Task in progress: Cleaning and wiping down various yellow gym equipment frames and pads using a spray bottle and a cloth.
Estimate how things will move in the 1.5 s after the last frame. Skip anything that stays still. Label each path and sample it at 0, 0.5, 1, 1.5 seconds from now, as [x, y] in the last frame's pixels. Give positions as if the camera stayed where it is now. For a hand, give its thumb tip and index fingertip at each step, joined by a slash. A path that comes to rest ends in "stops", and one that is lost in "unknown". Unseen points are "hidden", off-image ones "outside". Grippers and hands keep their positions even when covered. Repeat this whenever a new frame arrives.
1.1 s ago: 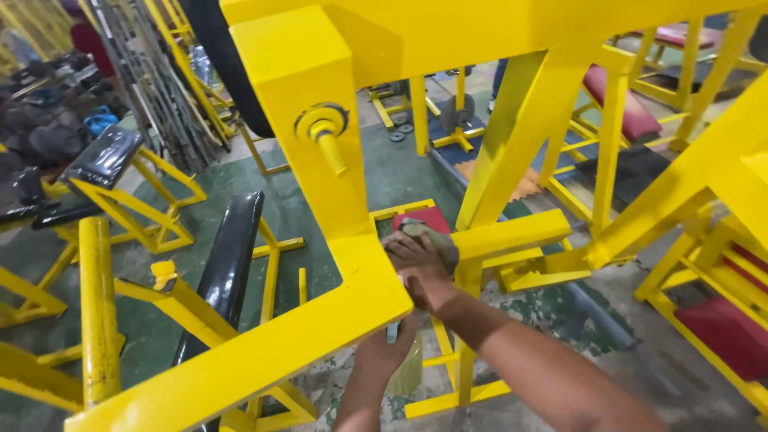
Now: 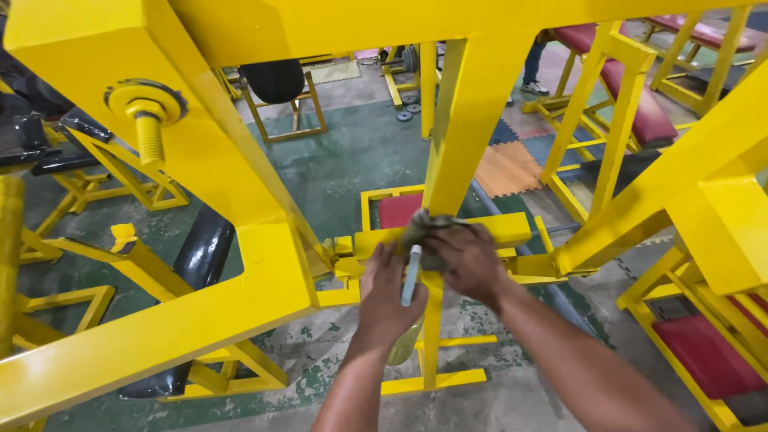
olive-gray cleaning cloth: [437, 238] [450, 250] [512, 237] [519, 233]
yellowish spray bottle with white trigger: [404, 329] [407, 349] [414, 341] [385, 344]
left hand: [421, 285]/[403, 255] [430, 306]/[425, 272] [437, 315]/[425, 284] [437, 324]/[426, 291]
right hand: [440, 263]/[427, 238] [439, 274]/[434, 257] [484, 262]/[489, 238] [516, 237]/[524, 229]

